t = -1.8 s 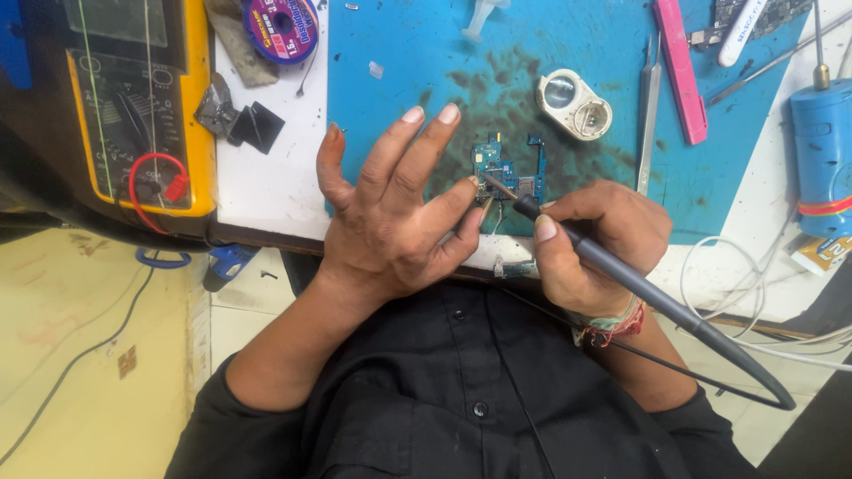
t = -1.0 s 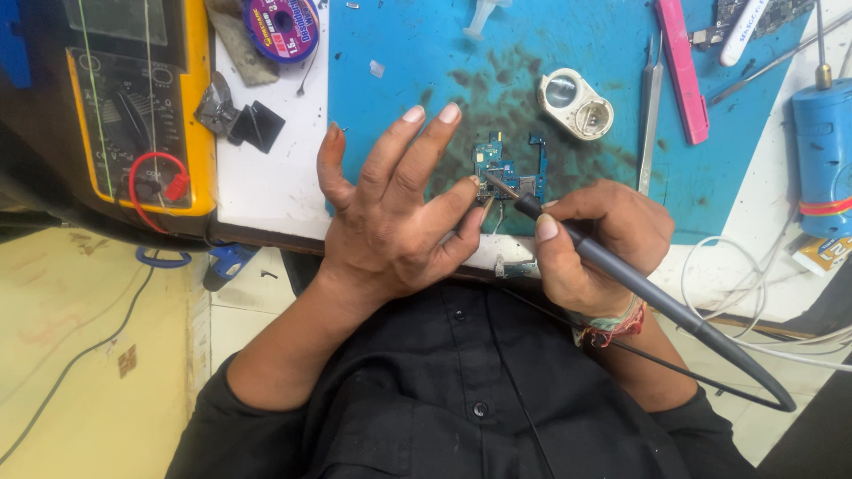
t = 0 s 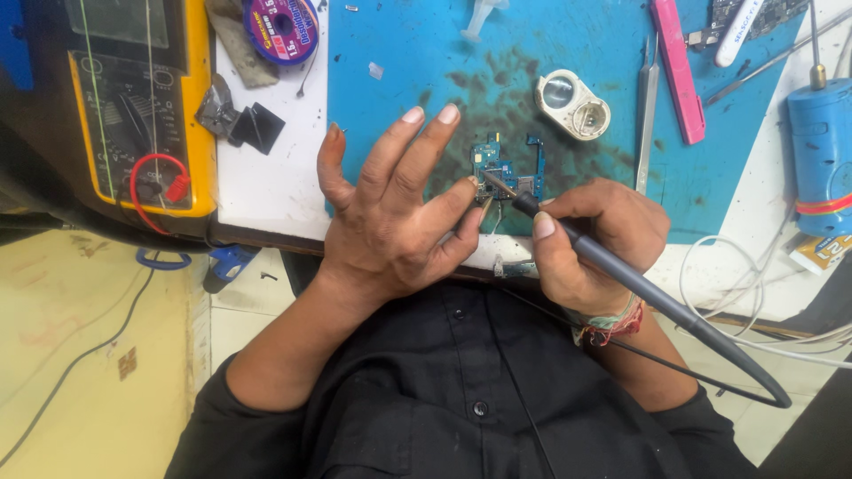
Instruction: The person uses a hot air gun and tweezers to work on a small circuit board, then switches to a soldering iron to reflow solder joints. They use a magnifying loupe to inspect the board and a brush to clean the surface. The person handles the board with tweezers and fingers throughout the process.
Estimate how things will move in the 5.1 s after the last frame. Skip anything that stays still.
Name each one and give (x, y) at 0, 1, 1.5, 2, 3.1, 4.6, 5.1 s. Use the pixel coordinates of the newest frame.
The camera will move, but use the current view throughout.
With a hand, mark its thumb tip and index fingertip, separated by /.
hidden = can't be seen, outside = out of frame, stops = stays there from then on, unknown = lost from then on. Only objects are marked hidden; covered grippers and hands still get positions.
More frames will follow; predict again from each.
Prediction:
grey soldering iron: (606, 261) (598, 171) (566, 190) (547, 186) stops
white magnifying loupe: (572, 105) (569, 115) (512, 156) (493, 156) stops
small blue circuit board: (502, 173) (495, 176) (471, 143) (483, 125) stops
left hand: (473, 211)/(457, 197) (480, 208)/(474, 142) (464, 197)/(447, 126) (456, 192)/(449, 135) (462, 196)/(452, 136) stops
right hand: (543, 212)/(559, 213) (551, 145)/(612, 107) (513, 174)/(558, 132) (493, 181)/(533, 139) (488, 190)/(536, 145) stops

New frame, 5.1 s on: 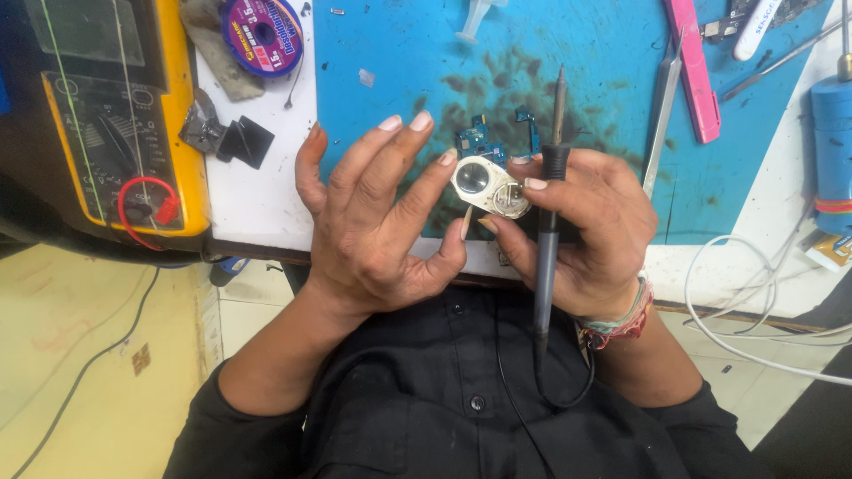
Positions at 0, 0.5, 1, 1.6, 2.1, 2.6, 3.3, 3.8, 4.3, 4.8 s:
grey soldering iron: (549, 217) (665, 173) (675, 196) (666, 199) (636, 203) (576, 217) (578, 213) (659, 197) (620, 250) (633, 250)
white magnifying loupe: (490, 186) (622, 108) (617, 115) (597, 125) (565, 140) (523, 170) (524, 173) (610, 102) stops
small blue circuit board: (481, 145) (508, 152) (448, 161) (489, 182) (486, 143) (486, 136) (482, 141) (483, 152) stops
left hand: (462, 220)/(448, 159) (486, 226)/(535, 178) (466, 164)/(437, 140) (482, 209)/(474, 154) (464, 149)/(444, 112) (484, 195)/(486, 142) (482, 196)/(491, 140) (486, 202)/(489, 147) (488, 209)/(477, 169) (484, 211)/(476, 165)
right hand: (486, 215)/(530, 179) (608, 147)/(684, 127) (615, 167)/(699, 137) (599, 176)/(680, 150) (567, 186)/(637, 153) (519, 197)/(567, 168) (518, 197)/(571, 166) (597, 179)/(665, 137) (594, 223)/(603, 174) (589, 203)/(604, 180)

